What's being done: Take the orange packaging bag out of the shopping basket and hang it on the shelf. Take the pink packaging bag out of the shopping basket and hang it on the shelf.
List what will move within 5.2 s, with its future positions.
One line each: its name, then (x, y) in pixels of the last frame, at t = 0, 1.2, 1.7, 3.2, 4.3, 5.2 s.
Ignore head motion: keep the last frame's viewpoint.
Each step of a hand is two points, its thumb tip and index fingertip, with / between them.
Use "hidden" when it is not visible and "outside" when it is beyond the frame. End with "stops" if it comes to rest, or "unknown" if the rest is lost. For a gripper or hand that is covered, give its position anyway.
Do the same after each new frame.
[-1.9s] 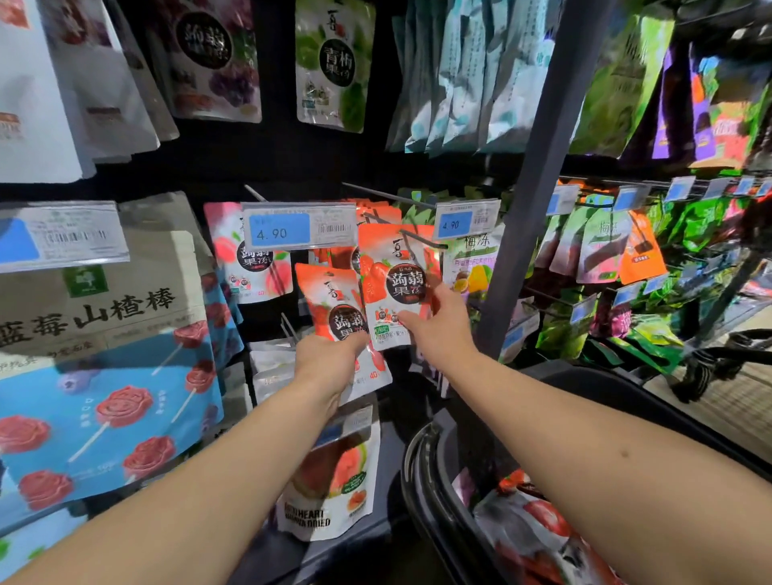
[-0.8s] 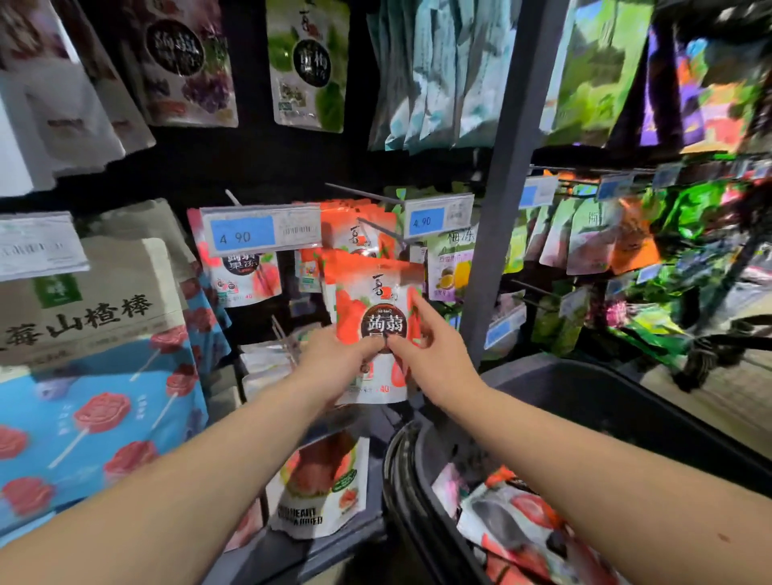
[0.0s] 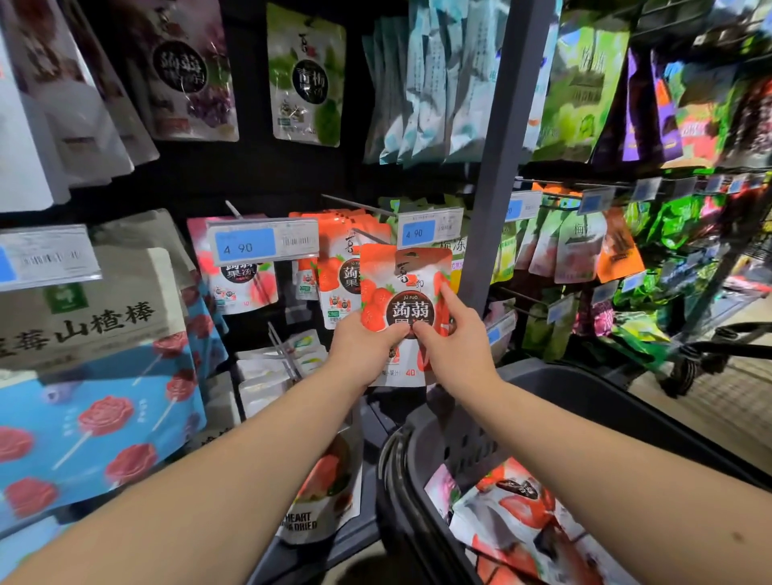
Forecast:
orange konjac jelly pouch: (405, 315) (369, 289) (354, 279) (344, 271) (371, 290) (371, 290)
left hand: (405, 325)/(397, 319) (358, 316)/(343, 308) (335, 300)/(313, 290) (343, 279)/(311, 273) (471, 502)/(469, 525) outside
right hand: (419, 320)/(444, 273) (382, 313)/(397, 263) (361, 305)/(387, 273) (357, 305)/(352, 289) (584, 550)/(576, 519) outside

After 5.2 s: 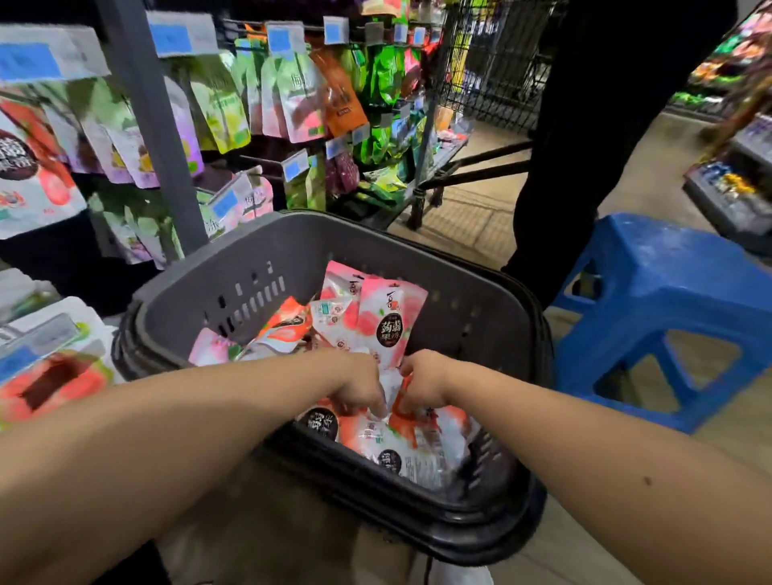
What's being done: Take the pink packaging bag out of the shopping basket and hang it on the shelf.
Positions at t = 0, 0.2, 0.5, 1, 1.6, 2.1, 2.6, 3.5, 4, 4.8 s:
orange konjac jelly pouch: (396, 452) (396, 452) (385, 430) (394, 345) (357, 330) (356, 344) (342, 350) (258, 286) (244, 278) (12, 241)
orange konjac jelly pouch: hidden hidden hidden (419, 442) (419, 442) (413, 430) (381, 356) (289, 298) (276, 290) (90, 270)
orange konjac jelly pouch: (323, 425) (323, 425) (323, 425) (323, 425) (323, 425) (323, 425) (323, 425) (323, 425) (313, 396) (296, 270)
left hand: (386, 415)/(369, 410) (377, 433)/(369, 412) (368, 388)/(363, 384) (381, 323)/(335, 310) (357, 351)/(356, 338) (358, 351)/(344, 323) (377, 295)/(370, 328) (287, 298)/(276, 304) (279, 292)/(268, 296) (117, 254)/(73, 303)
right hand: (401, 414)/(408, 397) (400, 416)/(405, 387) (395, 428)/(405, 404) (402, 345)/(411, 344) (385, 333)/(377, 337) (412, 395)/(418, 387) (394, 308)/(400, 301) (350, 377)/(362, 369) (332, 431)/(349, 423) (335, 270)/(340, 272)

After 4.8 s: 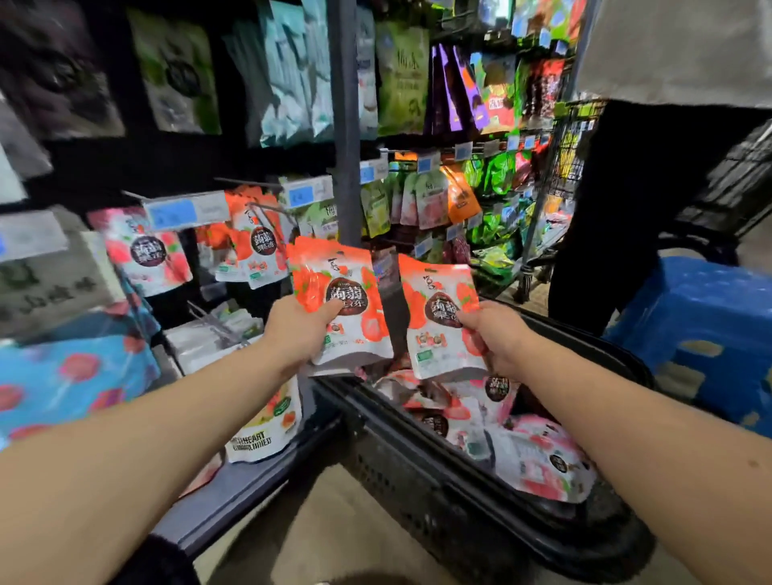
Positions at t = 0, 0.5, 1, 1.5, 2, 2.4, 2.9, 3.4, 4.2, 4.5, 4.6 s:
orange konjac jelly pouch: (302, 287) (212, 327) (233, 275) (235, 267) (238, 267) (234, 269) (239, 266) (235, 269) (179, 281) (175, 285) (174, 284)
orange konjac jelly pouch: (341, 303) (220, 332) (242, 281) (259, 268) (260, 270) (255, 273) (261, 271) (256, 272) (215, 278) stops
orange konjac jelly pouch: (439, 316) (298, 318) (291, 283) (303, 248) (303, 250) (295, 258) (305, 251) (290, 253) (255, 234) stops
left hand: (337, 299)/(316, 323) (267, 304)/(250, 347) (261, 276)/(239, 295) (258, 267)/(254, 283) (263, 270)/(259, 285) (259, 273)/(256, 287) (264, 270)/(262, 281) (258, 275)/(255, 286) (205, 281)/(200, 296) stops
right hand: (461, 321)/(466, 322) (303, 307)/(328, 298) (298, 296)/(310, 256) (310, 265)/(325, 231) (314, 264)/(329, 236) (314, 268)/(323, 238) (329, 263)/(336, 237) (279, 281)/(300, 259) (251, 254)/(267, 238) (250, 254)/(274, 230) (257, 254)/(286, 230)

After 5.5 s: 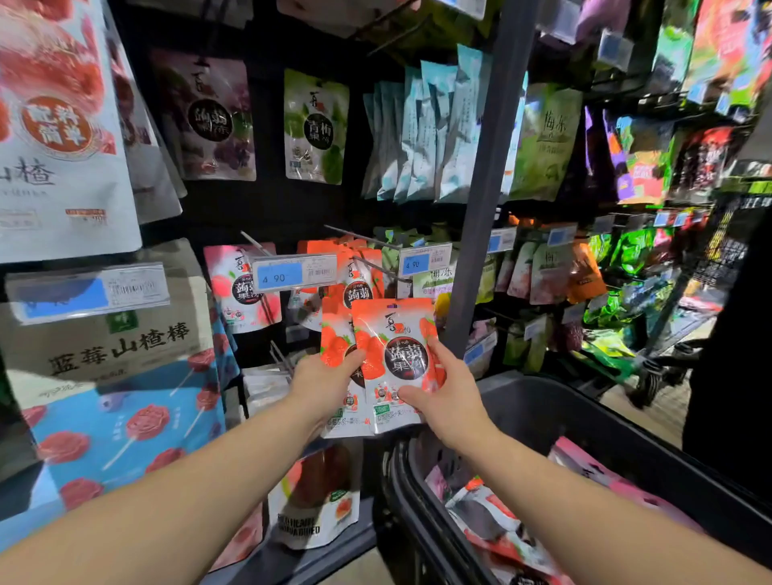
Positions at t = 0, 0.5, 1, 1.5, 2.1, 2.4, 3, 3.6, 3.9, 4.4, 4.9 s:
orange konjac jelly pouch: (344, 368) (355, 352) (348, 344) (315, 345) (309, 347) (332, 350) (414, 337) (403, 330) (400, 328) (391, 330) (370, 306)
orange konjac jelly pouch: (399, 363) (408, 330) (394, 326) (361, 298) (361, 297) (358, 292) (358, 292) (358, 292) (358, 292) (358, 292) hidden
left hand: (364, 348)/(358, 371) (377, 352)/(370, 361) (368, 354)/(365, 358) (326, 335)/(315, 351) (317, 338)/(305, 348) (327, 339)/(326, 357) (402, 342)/(396, 334) (392, 329)/(386, 326) (393, 324)/(373, 305) (379, 357)/(372, 335) (354, 330)/(345, 319)
right hand: (401, 398)/(421, 332) (403, 355)/(435, 312) (404, 353)/(415, 322) (376, 326)/(386, 300) (368, 328)/(378, 301) (346, 358)/(356, 327) (421, 348)/(444, 302) (410, 338)/(435, 302) (408, 333)/(431, 305) (387, 366)/(417, 310) (381, 333)/(388, 290)

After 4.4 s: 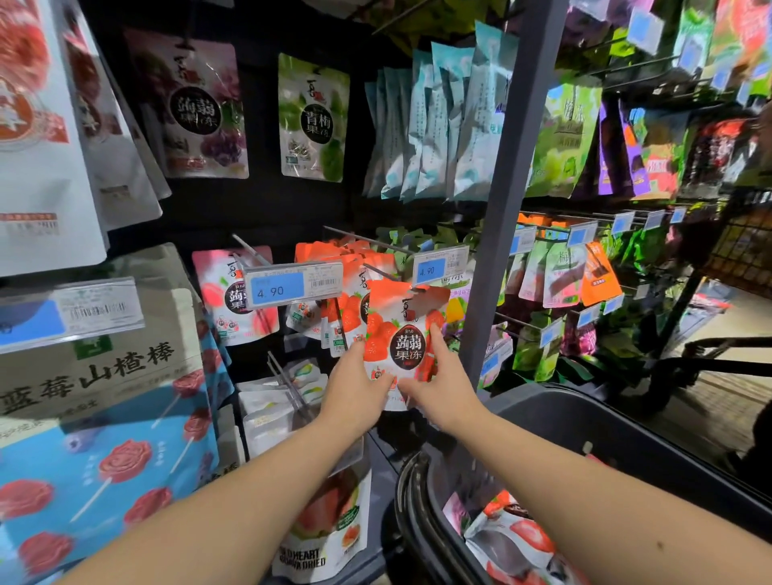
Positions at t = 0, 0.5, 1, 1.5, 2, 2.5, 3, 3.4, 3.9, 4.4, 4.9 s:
orange konjac jelly pouch: (403, 344) (377, 317) (357, 307) (360, 308) (360, 309) (361, 308) (360, 309) (358, 307) (361, 309) (369, 309) (369, 309)
left hand: (389, 373)/(381, 349) (360, 341)/(350, 329) (341, 331)/(330, 315) (347, 292)/(326, 291) (349, 294)/(338, 288) (354, 295)/(346, 286) (357, 311)/(347, 302) (358, 312)/(335, 308) (360, 323)/(313, 310) (408, 424)/(385, 407) outside/(549, 555)
right hand: (399, 384)/(429, 319) (389, 344)/(396, 296) (365, 325)/(373, 285) (360, 318)/(387, 295) (354, 313)/(373, 301) (355, 301)/(381, 289) (357, 306)/(373, 291) (366, 325)/(371, 301) (374, 330)/(396, 310) (450, 433)/(460, 401) outside/(638, 548)

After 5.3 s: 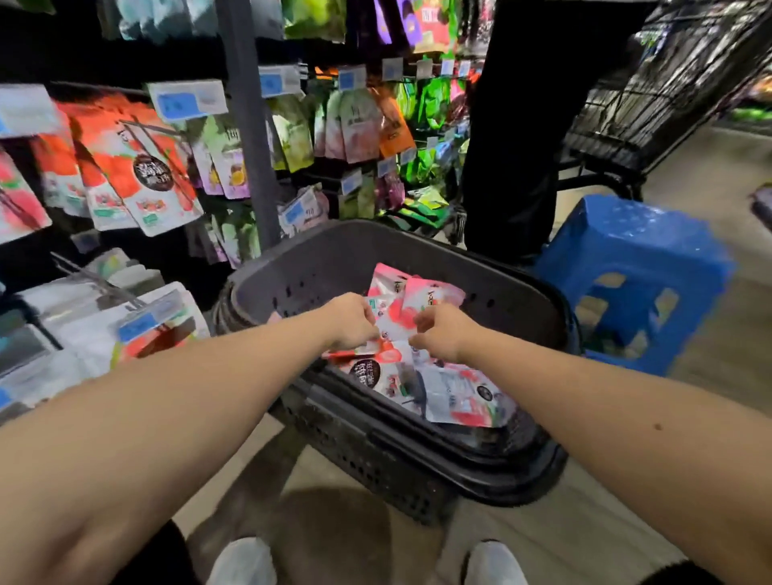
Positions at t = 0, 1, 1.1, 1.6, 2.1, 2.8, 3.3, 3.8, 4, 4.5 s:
orange konjac jelly pouch: hidden (343, 323) (343, 331) (346, 349) (346, 346) (355, 295) (345, 273) (374, 270) (367, 269) (354, 275)
orange konjac jelly pouch: hidden (366, 340) (367, 342) (379, 350) (378, 349) (387, 313) (402, 278) (393, 275) (380, 273) (366, 278)
left hand: (375, 335)/(369, 338) (339, 348)/(330, 325) (341, 353)/(332, 330) (365, 349)/(321, 369) (368, 351)/(334, 351) (370, 306)/(361, 312) (342, 279)/(333, 274) (404, 270)/(390, 273) (392, 266)/(394, 264) (370, 271)/(368, 268)
right hand: (414, 341)/(419, 323) (376, 352)/(379, 353) (370, 336)/(378, 350) (381, 338)/(392, 339) (381, 337)/(376, 334) (386, 293)/(380, 303) (405, 246)/(402, 267) (392, 216)/(395, 262) (393, 245)/(386, 263) (384, 287)/(373, 264)

